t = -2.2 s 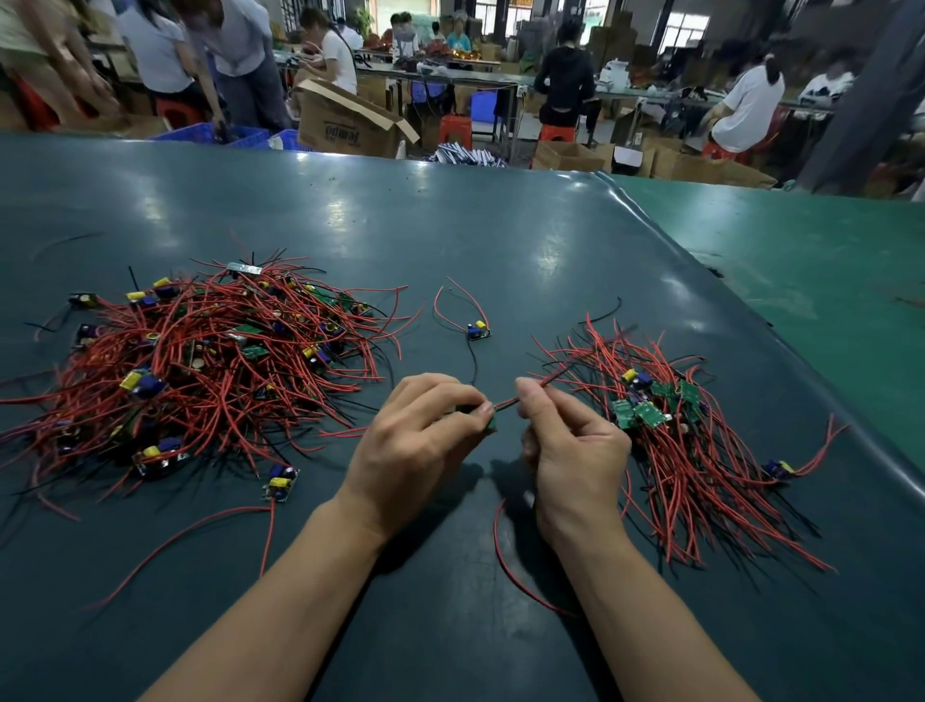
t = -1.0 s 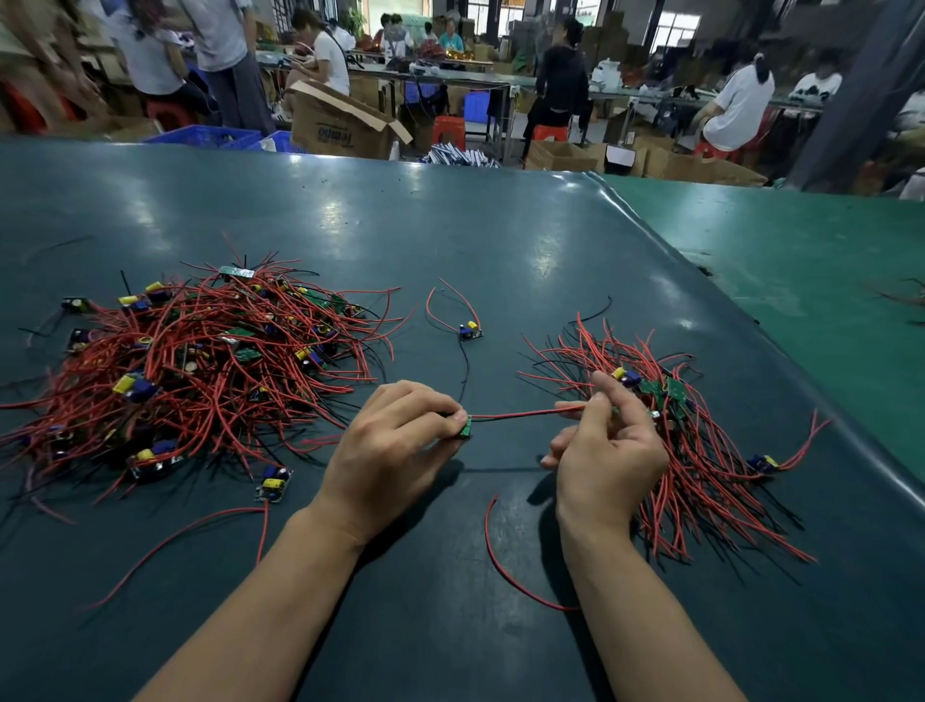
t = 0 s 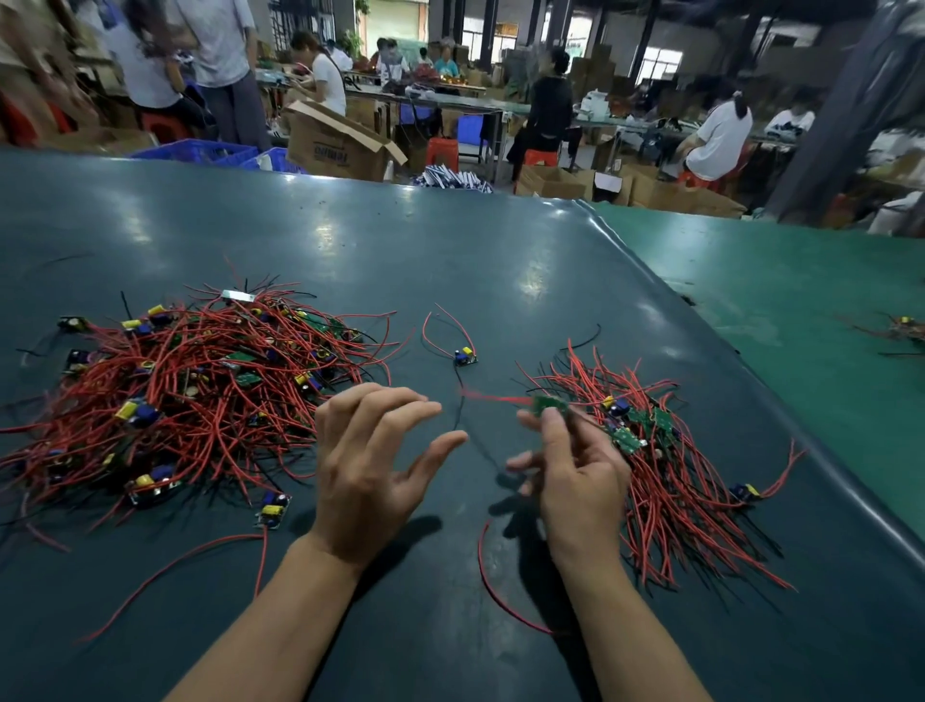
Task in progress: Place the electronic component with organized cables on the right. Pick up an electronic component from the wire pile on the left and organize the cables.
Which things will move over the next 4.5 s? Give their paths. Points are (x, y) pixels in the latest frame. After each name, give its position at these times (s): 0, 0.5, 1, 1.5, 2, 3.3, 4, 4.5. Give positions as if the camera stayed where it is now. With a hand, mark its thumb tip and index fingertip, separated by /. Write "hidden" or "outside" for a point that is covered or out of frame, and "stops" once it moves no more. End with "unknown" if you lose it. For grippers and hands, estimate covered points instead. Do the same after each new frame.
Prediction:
small circuit board with red and black wires: (549, 407) (655, 445) stops
small bundle of red-wired circuit boards: (653, 456) (653, 456) (703, 450) (712, 448) stops
small circuit board with red and black wires: hidden hidden hidden hidden hidden (289, 314) (426, 377) (463, 422)
left hand: (457, 425)/(429, 398) (418, 406)/(413, 406) (409, 408)/(408, 403) (414, 411)/(411, 408) (273, 369)/(259, 341) (313, 333)/(274, 315) (410, 355)/(411, 381) (477, 421)/(478, 403)
right hand: (548, 410)/(536, 417) (533, 415)/(515, 406) (601, 409)/(598, 400) (499, 413)/(515, 397) (497, 412)/(514, 431) (503, 419)/(512, 423) (456, 418)/(493, 368) (475, 406)/(473, 412)

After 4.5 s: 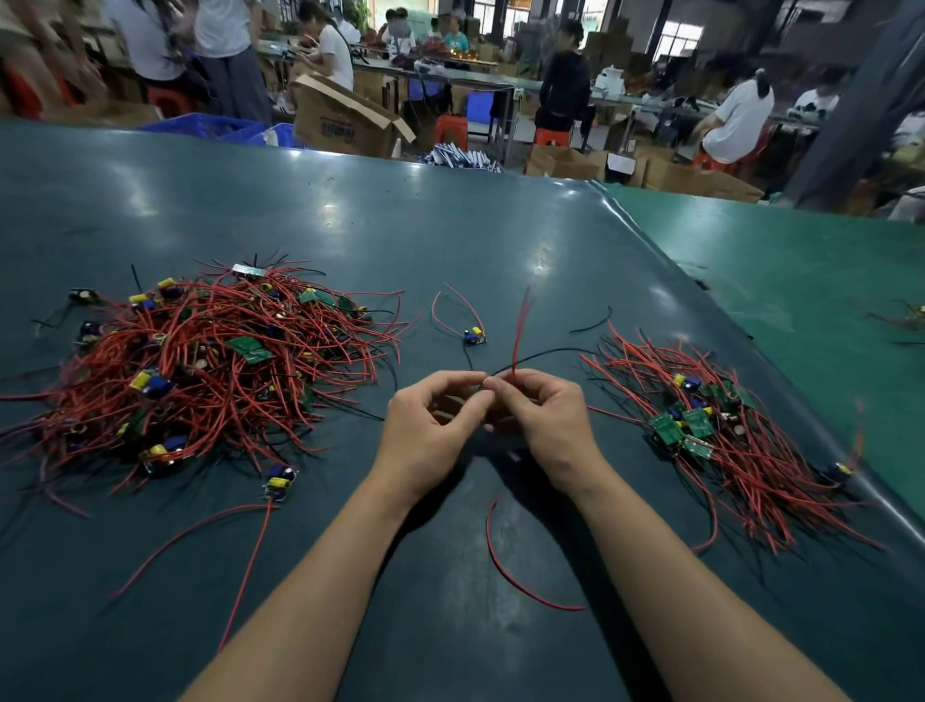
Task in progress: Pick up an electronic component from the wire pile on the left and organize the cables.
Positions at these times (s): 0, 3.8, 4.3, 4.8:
small circuit board with red and black wires: (474, 401) (435, 312) stops
small circuit board with blue and yellow parts and wires: (279, 482) (279, 482) (279, 482) (247, 313)
right hand: (486, 386)/(484, 392) (292, 326)/(280, 306) (294, 381)/(281, 378) (344, 241)/(354, 248)

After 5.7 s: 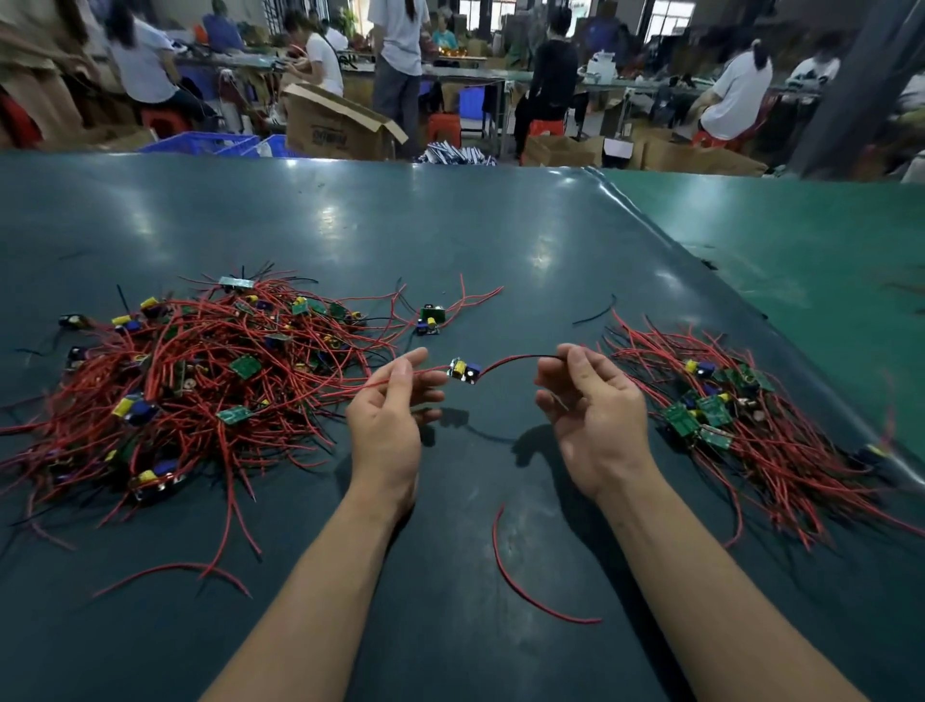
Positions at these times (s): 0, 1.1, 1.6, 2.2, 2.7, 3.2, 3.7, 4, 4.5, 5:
small circuit board with blue and yellow parts and wires: (462, 371) (489, 372) (461, 343) (436, 317) stops
small circuit board with red and black wires: hidden (321, 315) (318, 312) (408, 257) (482, 384) (479, 396) (478, 397) (476, 398) (463, 397) (456, 393)
left hand: (403, 362)/(429, 353) (443, 369)/(443, 366) (412, 378)/(411, 384) (407, 368)/(419, 358) (451, 383)/(458, 373) (485, 410)/(479, 397) (483, 409)/(477, 399) (482, 411)/(476, 399) (469, 409)/(465, 399) (462, 404)/(456, 394)
right hand: (566, 354)/(558, 352) (483, 386)/(477, 362) (329, 298)/(328, 297) (415, 257)/(426, 243) (504, 381)/(493, 373) (509, 382)/(500, 372) (542, 372)/(552, 349) (555, 384)/(554, 370) (573, 370)/(587, 378) (595, 363)/(589, 392)

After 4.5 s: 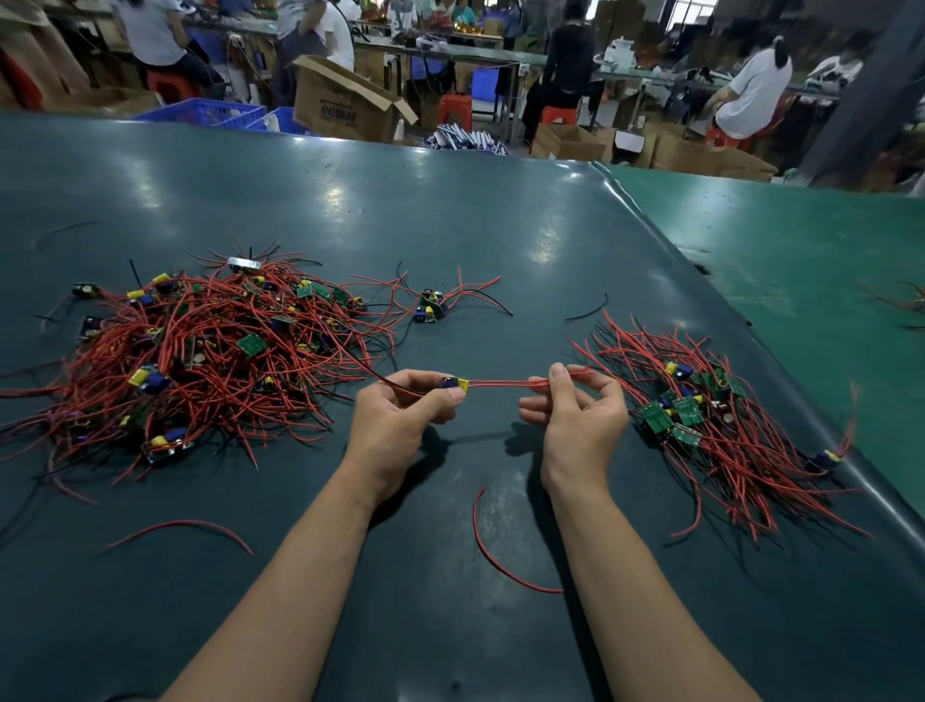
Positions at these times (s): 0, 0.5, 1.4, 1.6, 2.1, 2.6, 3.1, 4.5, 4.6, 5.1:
small circuit board with red and black wires: (454, 385) (447, 380) (446, 374) (440, 371) (453, 385) (467, 397) (449, 369) (453, 385) (455, 380) (447, 387)
left hand: (459, 396)/(455, 387) (453, 391)/(447, 381) (454, 386)/(453, 381) (450, 381)/(447, 376) (460, 396)/(456, 391) (473, 411)/(467, 401) (457, 385)/(445, 373) (434, 375)/(450, 384) (416, 364)/(441, 372) (438, 373)/(444, 356)
right hand: (559, 365)/(571, 373) (580, 360)/(571, 387) (607, 360)/(581, 378) (607, 358)/(562, 371) (525, 367)/(521, 359) (569, 373)/(577, 359) (551, 373)/(549, 371) (462, 394)/(465, 374) (467, 387)/(471, 381) (447, 400)/(448, 383)

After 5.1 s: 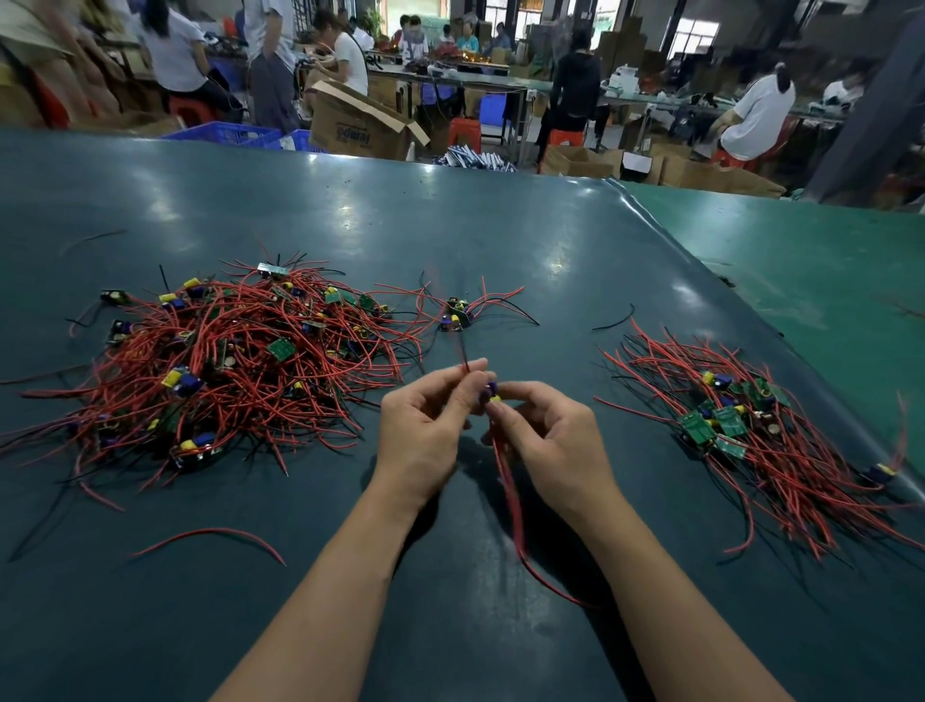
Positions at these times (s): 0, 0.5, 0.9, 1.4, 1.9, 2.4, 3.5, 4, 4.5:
small circuit board with red and black wires: (488, 392) (488, 420) (484, 423) (487, 425) (492, 440) (493, 442) (496, 442) (498, 400) (699, 425)
left hand: (477, 378)/(483, 361) (513, 415)/(519, 406) (508, 409)/(509, 406) (504, 410)/(507, 414) (507, 416)/(508, 430) (510, 419)/(511, 433) (510, 414)/(512, 429) (481, 368)/(494, 381) (432, 362)/(447, 360)
right hand: (486, 406)/(488, 388) (506, 389)/(497, 393) (506, 390)/(503, 411) (504, 388)/(505, 404) (524, 392)/(518, 390) (548, 390)/(547, 379) (592, 361)/(580, 352) (488, 410)/(490, 421) (623, 372)/(615, 374)

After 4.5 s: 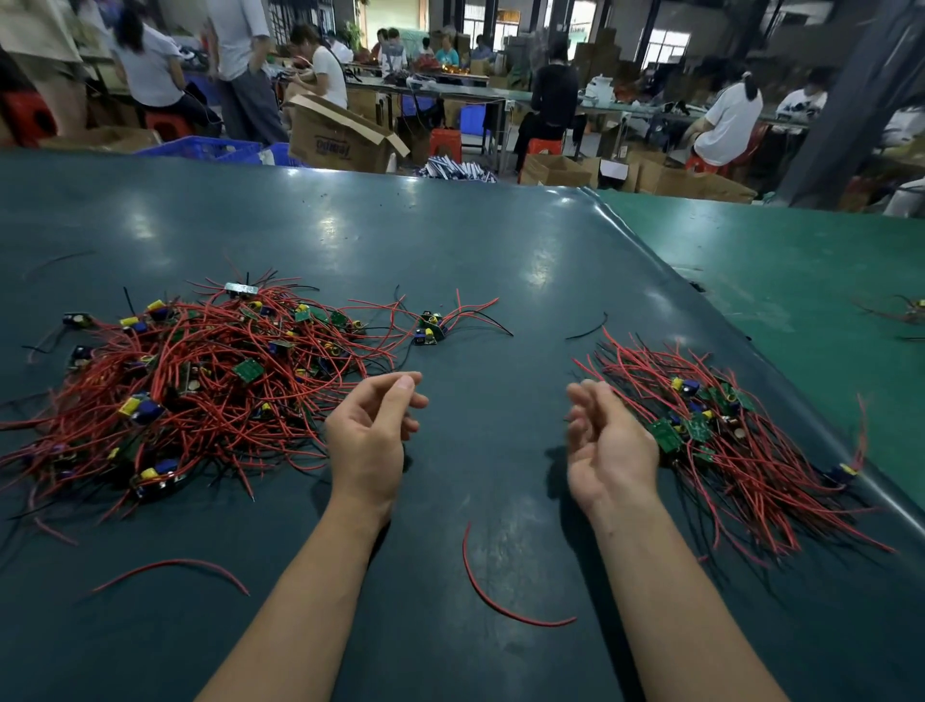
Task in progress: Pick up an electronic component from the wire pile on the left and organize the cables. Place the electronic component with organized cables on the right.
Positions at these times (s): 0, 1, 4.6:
left hand: (400, 380)/(415, 378) (256, 377)/(246, 364) (401, 404)/(410, 400)
right hand: (591, 384)/(583, 386) (506, 403)/(499, 414) (357, 301)/(370, 279)

